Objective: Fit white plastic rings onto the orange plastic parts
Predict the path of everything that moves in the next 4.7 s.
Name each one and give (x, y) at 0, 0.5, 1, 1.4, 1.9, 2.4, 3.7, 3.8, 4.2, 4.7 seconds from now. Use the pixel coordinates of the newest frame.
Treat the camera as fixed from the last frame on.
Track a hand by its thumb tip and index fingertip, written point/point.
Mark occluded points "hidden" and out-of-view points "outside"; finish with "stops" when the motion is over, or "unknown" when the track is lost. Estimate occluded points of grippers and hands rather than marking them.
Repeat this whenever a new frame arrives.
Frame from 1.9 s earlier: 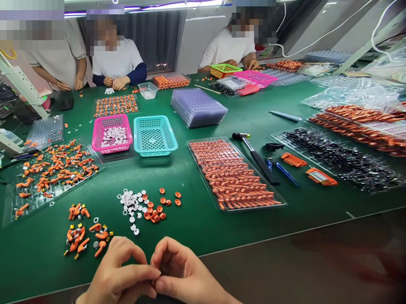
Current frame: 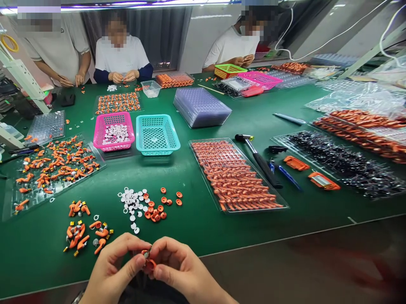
orange plastic earbud-shaped part: (150, 265) (155, 262) (155, 265) (154, 258) (155, 261) (155, 264) (154, 261) stops
left hand: (146, 256)/(152, 249) (144, 262)/(143, 250) (146, 262)/(146, 266) (146, 265)/(149, 267) (150, 262)/(151, 268) (153, 260)/(147, 265) (141, 259)/(152, 257) (141, 260)/(152, 258) (143, 263)/(154, 260) (145, 262)/(156, 259)
right hand: (153, 274)/(152, 260) (153, 276)/(152, 256) (149, 287)/(152, 261) (150, 268)/(153, 254) (147, 277)/(155, 260) (148, 271)/(154, 262) (154, 271)/(151, 262) (156, 270)/(152, 262) (155, 266)/(155, 260) (156, 264)/(153, 259)

